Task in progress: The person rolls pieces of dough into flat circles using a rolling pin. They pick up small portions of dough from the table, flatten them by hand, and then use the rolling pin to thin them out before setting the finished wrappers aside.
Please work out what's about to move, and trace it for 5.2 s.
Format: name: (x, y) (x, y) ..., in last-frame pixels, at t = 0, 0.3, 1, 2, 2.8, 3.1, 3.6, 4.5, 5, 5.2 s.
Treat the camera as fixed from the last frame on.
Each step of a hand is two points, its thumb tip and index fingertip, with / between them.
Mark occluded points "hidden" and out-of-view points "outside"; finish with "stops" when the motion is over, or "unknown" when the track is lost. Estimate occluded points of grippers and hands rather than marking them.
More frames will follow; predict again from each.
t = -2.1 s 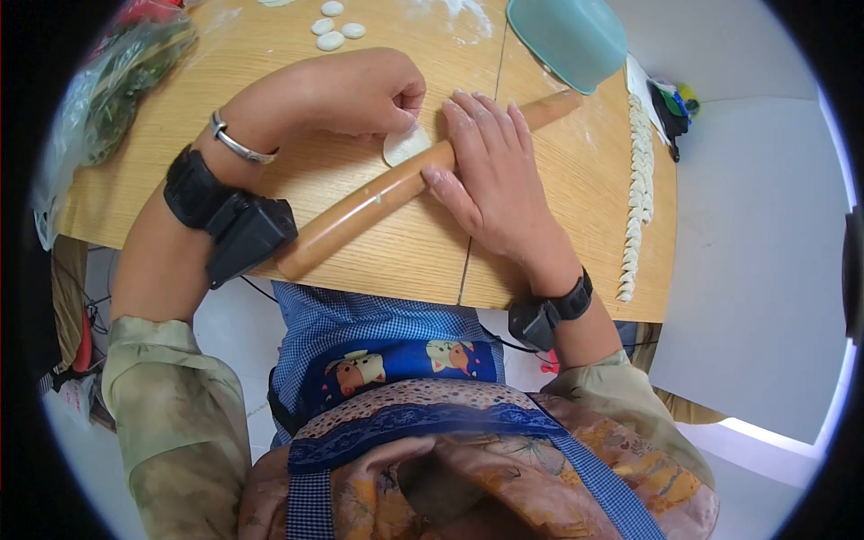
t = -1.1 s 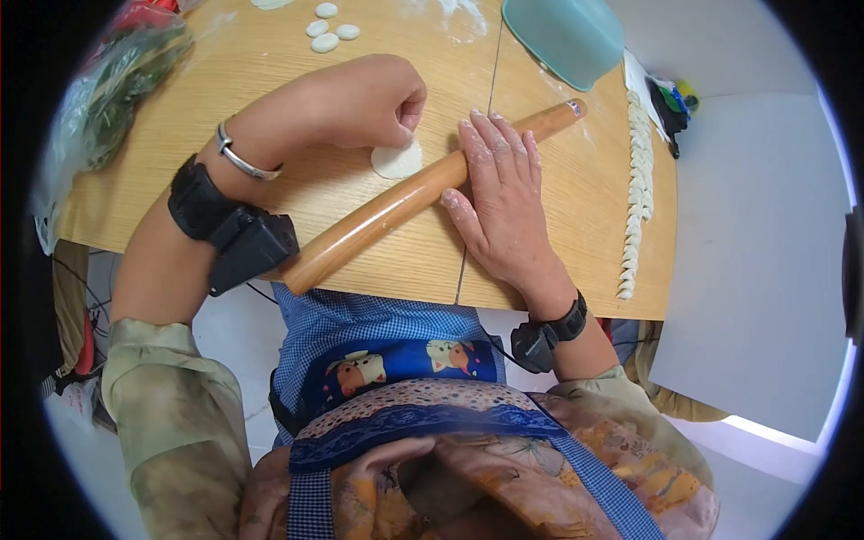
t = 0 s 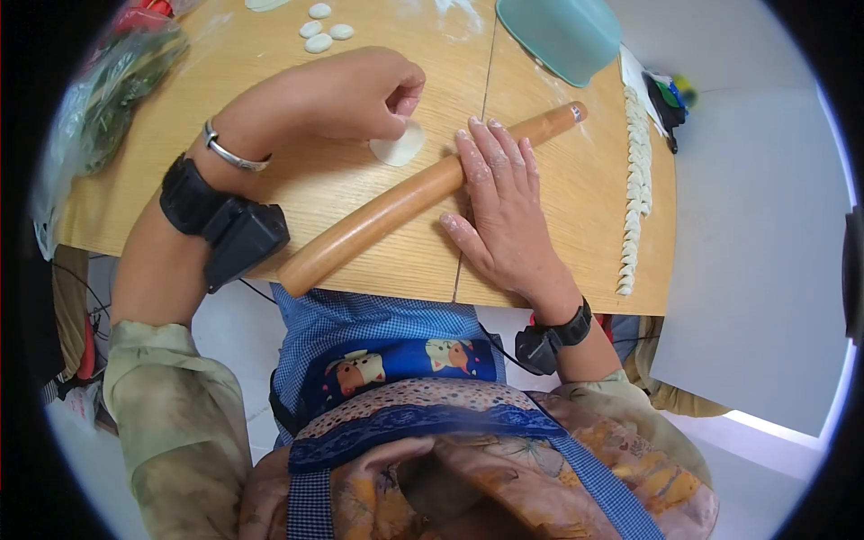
wooden rolling pin: (437, 180) (437, 177) (426, 168) (425, 165) (434, 176) (434, 175) (418, 160) (452, 163) (458, 171) (444, 159)
left hand: (391, 125)/(388, 116) (398, 133)/(395, 125) (396, 126)/(386, 123) (420, 103)/(391, 122) (385, 122)/(383, 112) (397, 123)/(395, 113) (385, 130)/(374, 127) (390, 143)/(389, 132) (396, 136)/(387, 138) (392, 132)/(382, 138)
right hand: (440, 218)/(463, 137) (436, 210)/(457, 131) (422, 197)/(450, 111) (418, 174)/(441, 100) (431, 216)/(464, 128) (432, 213)/(461, 127) (409, 171)/(438, 94) (447, 190)/(452, 134) (448, 164)/(460, 112) (439, 147)/(448, 102)

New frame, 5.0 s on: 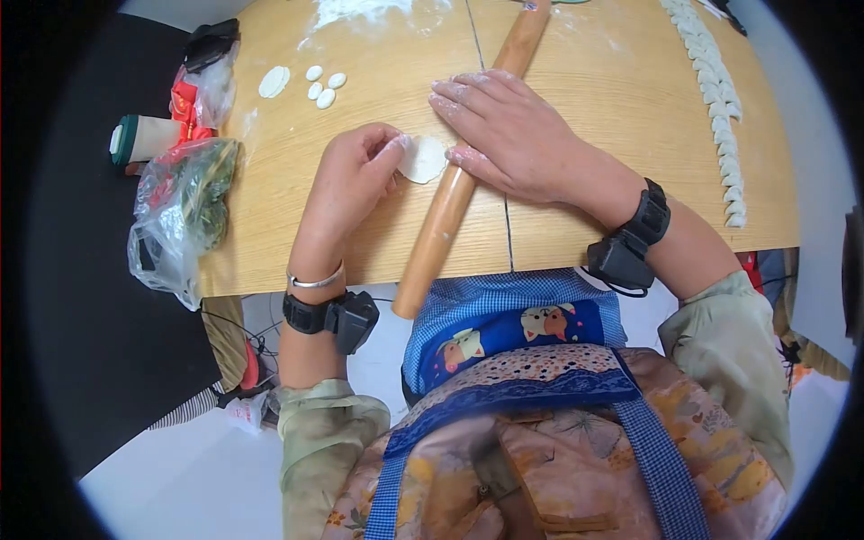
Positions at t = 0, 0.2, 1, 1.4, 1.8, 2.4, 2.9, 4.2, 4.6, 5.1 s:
wooden rolling pin: (467, 151) (450, 146) (469, 141) (474, 141) (472, 145) (451, 141) (475, 158) (480, 154) stops
thin round dough wrapper: (423, 158) (412, 156) (415, 146) (417, 165) (423, 167) (412, 153) (419, 162) (300, 121) (272, 82) (273, 82)
left hand: (406, 145)/(407, 147) (403, 143)/(403, 149) (400, 146)/(398, 139) (408, 139)/(413, 137) (402, 170)/(400, 163) (401, 155)/(399, 149) (404, 155)/(402, 152) (298, 108)/(301, 109) (260, 75)/(264, 75) (305, 70)/(299, 67)
right hand: (450, 150)/(444, 99) (435, 140)/(431, 96) (460, 156)/(450, 104) (463, 158)/(455, 111) (466, 161)/(457, 114) (433, 127)/(418, 91) (471, 176)/(451, 115) (476, 176)/(458, 124) stops

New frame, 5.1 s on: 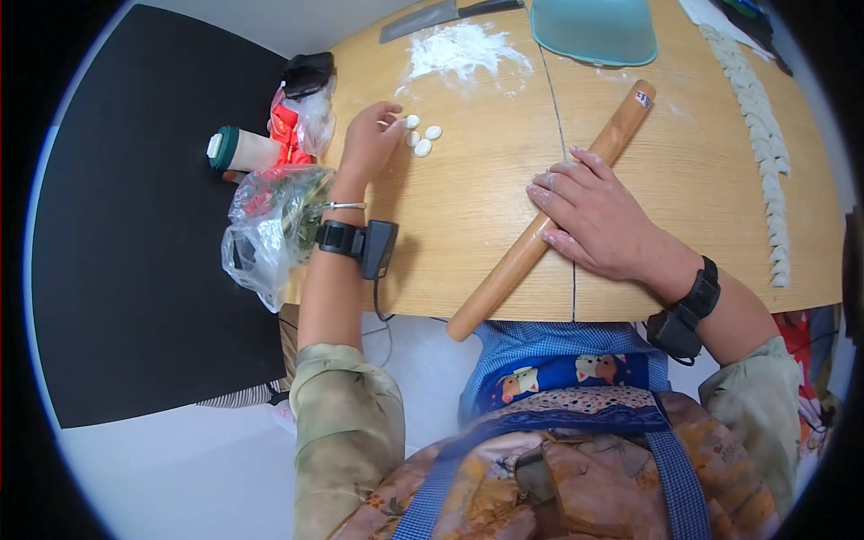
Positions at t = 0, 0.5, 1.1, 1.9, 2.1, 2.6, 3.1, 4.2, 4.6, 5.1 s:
small white dough piece: (412, 121) (450, 148) (479, 207) (483, 212) (480, 209) (519, 181) stops
small white dough piece: (433, 132) (433, 132) (433, 132) (433, 132) (433, 132) (433, 132) (433, 132) (433, 132) (456, 203) (459, 216)
small white dough piece: (423, 147) (423, 147) (423, 147) (423, 147) (423, 147) (439, 174) (456, 204) (414, 194) (399, 190) (399, 190)
left hand: (404, 118)/(397, 114) (450, 147)/(441, 140) (496, 157)/(496, 123) (498, 170)/(490, 148) (481, 213)/(476, 193) (430, 154)/(430, 138) (456, 194)/(448, 188) (417, 147)/(415, 130) (456, 204)/(449, 194) (465, 168)/(464, 145)

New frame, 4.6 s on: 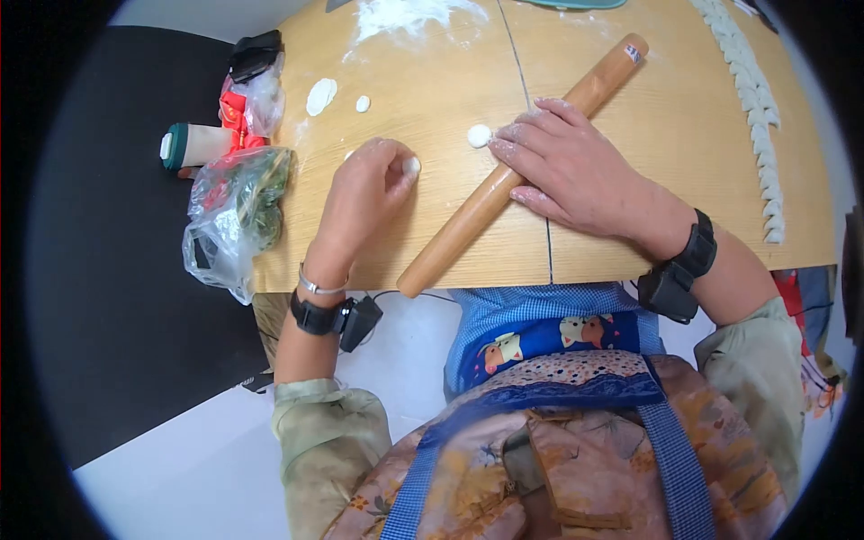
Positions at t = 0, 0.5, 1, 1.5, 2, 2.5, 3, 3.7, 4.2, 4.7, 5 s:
wooden rolling pin: (520, 163) (519, 165) (536, 174) (543, 180) (542, 178) (542, 179) (539, 182) (541, 181) stops
small white dough piece: (363, 104) (363, 104) (363, 104) (377, 119) (394, 138) (427, 137) (427, 137) (427, 137) (427, 137) (427, 137) (414, 123)
small white dough piece: (412, 166) (417, 180) (419, 179) (415, 178) (415, 178) (415, 178) (415, 178) (415, 178) (425, 199) (397, 175) (382, 162)
left hand: (412, 166)/(405, 157) (419, 127)/(416, 102) (424, 121)/(422, 95) (385, 103)/(378, 83) (395, 139)/(389, 132) (423, 166)/(410, 161) (421, 156)/(412, 149) (422, 143)/(411, 141) (417, 140)/(407, 142) (430, 151)/(418, 143) (423, 146)/(416, 129)
right hand: (516, 190)/(497, 143) (514, 191)/(496, 141) (524, 187)/(523, 150) stops

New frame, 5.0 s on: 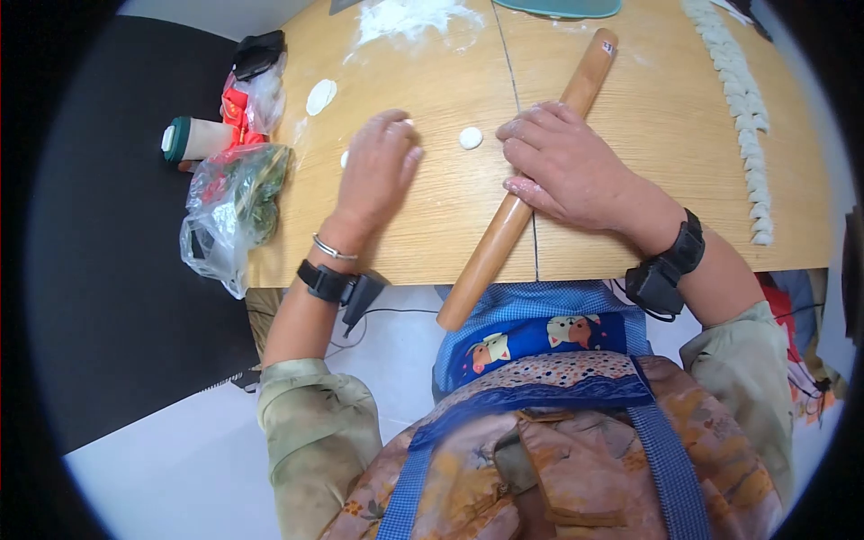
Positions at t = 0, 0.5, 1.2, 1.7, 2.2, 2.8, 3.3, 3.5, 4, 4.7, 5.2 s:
wooden rolling pin: (533, 180) (546, 161) (547, 162) (536, 171) (509, 198) (474, 175) (490, 193) (486, 190) (466, 166) (480, 182) (480, 190)
small white dough piece: (470, 138) hidden hidden hidden (447, 181) (449, 185) (451, 187) (454, 185) (452, 182) stops
small white dough piece: (409, 124) (362, 112) stops
small white dough piece: (378, 162) (357, 144) stops
left hand: (417, 147)/(411, 130) (472, 148)/(484, 125) (461, 224)/(458, 151) (442, 174)/(439, 160) (456, 176)/(447, 169) (450, 169)/(450, 171) (453, 178)/(446, 171) (458, 177)/(454, 170) (446, 157)/(442, 166) (447, 159)/(436, 164) (455, 165)/(442, 165)
right hand: (508, 184)/(513, 157) (508, 191)/(517, 163) (504, 191)/(514, 163) (506, 187)/(514, 162) (497, 188)/(500, 167) (452, 139)/(455, 128) (485, 175)/(486, 160) (487, 181)/(489, 166) (452, 142)/(459, 132) (467, 162)/(472, 147) (476, 170)/(478, 160)

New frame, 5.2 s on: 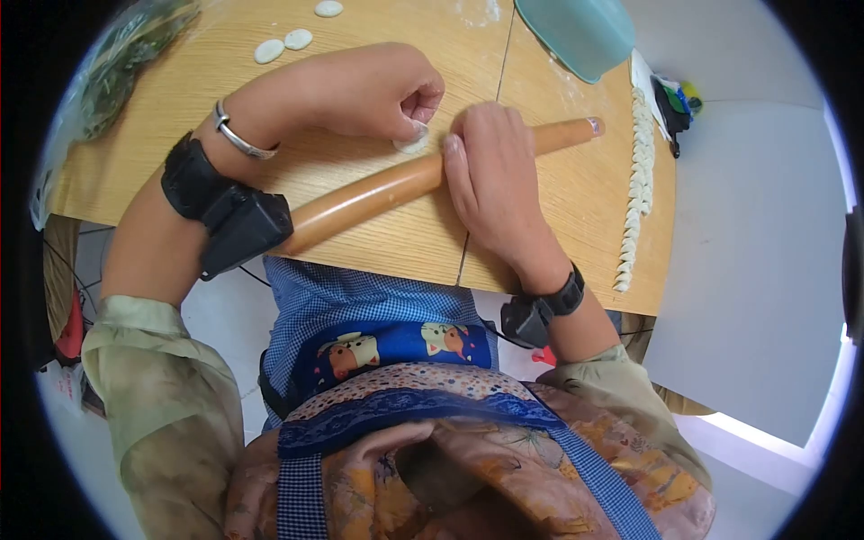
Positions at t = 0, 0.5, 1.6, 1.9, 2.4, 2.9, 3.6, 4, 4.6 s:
wooden rolling pin: (439, 167) (430, 148) (433, 140) (427, 125) (447, 171) (434, 142) (435, 149) (436, 159) (447, 169)
small white dough piece: (412, 139) (407, 134) (396, 124) (381, 116) (411, 143) (407, 139) (400, 135) (401, 140) (410, 139)
left hand: (424, 126)/(406, 117) (422, 107)/(388, 119) (419, 104)/(400, 112) (418, 98)/(406, 97) (410, 124)/(392, 120) (421, 114)/(408, 110) (422, 111)/(405, 120) (403, 118)/(410, 108) (406, 120)/(399, 115)
right hand: (447, 144)/(458, 135) (428, 103)/(439, 94) (430, 87)/(443, 80) (426, 65)/(435, 53) (455, 133)/(466, 128) (440, 87)/(444, 78) (433, 92)/(442, 82) (442, 112)/(449, 102) (444, 130)/(454, 121)

